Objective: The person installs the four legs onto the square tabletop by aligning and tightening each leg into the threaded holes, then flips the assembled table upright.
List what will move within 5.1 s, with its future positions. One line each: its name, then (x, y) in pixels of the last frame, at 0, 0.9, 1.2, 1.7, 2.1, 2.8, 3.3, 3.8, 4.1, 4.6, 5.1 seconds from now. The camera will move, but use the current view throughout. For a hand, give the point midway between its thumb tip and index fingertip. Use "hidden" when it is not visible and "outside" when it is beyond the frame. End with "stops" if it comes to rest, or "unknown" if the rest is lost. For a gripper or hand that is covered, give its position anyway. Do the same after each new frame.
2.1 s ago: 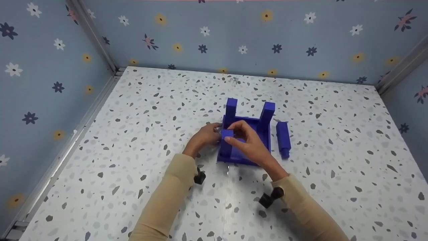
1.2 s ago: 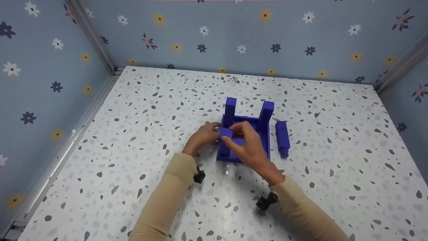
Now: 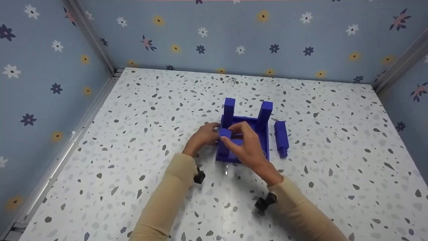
right hand: (221, 132) (251, 114) (266, 108) (278, 111) (281, 115) (282, 121) (277, 125) (281, 125) (284, 125) (286, 122) (282, 120)

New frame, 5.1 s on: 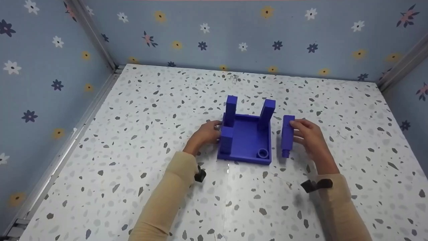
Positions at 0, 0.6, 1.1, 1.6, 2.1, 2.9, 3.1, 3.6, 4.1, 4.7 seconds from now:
blue table leg: (288, 135) (284, 133) (278, 133) (271, 138) (266, 142) stops
right hand: (285, 118) (284, 119) (280, 122) (272, 127) (267, 132) (271, 126) (268, 125) (266, 128) (265, 130) (266, 126)

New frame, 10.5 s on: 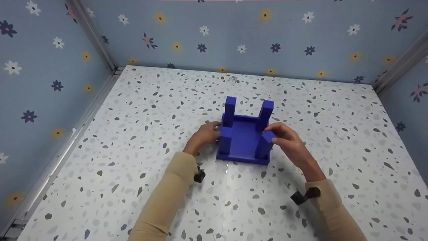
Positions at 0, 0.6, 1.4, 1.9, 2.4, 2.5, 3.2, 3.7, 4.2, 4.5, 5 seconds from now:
right hand: (264, 131) (264, 134) (262, 132) (263, 133) (263, 131) (264, 130) (263, 133) (263, 132) (264, 132) (264, 128) (267, 123)

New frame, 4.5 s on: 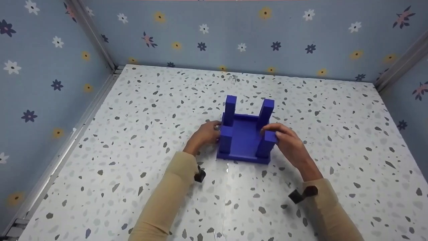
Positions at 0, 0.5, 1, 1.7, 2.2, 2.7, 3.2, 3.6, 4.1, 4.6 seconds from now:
blue square tabletop with attached legs: (244, 138) (244, 138) (244, 138) (244, 138) (246, 132) (247, 131) (251, 125) (255, 117) stops
blue table leg: (226, 139) (226, 139) (226, 139) (226, 139) (226, 142) (225, 146) (226, 148) (228, 150) (228, 146) (231, 137)
blue table leg: (267, 144) (267, 144) (267, 144) (267, 144) (268, 146) (268, 153) (269, 155) (268, 155) (264, 145) (263, 138)
left hand: (219, 125) (219, 125) (218, 126) (219, 126) (220, 119) (220, 121) (222, 114) (223, 109) stops
right hand: (265, 127) (268, 122) (266, 125) (263, 128) (267, 122) (267, 125) (270, 118) (276, 115) (276, 118) (277, 119)

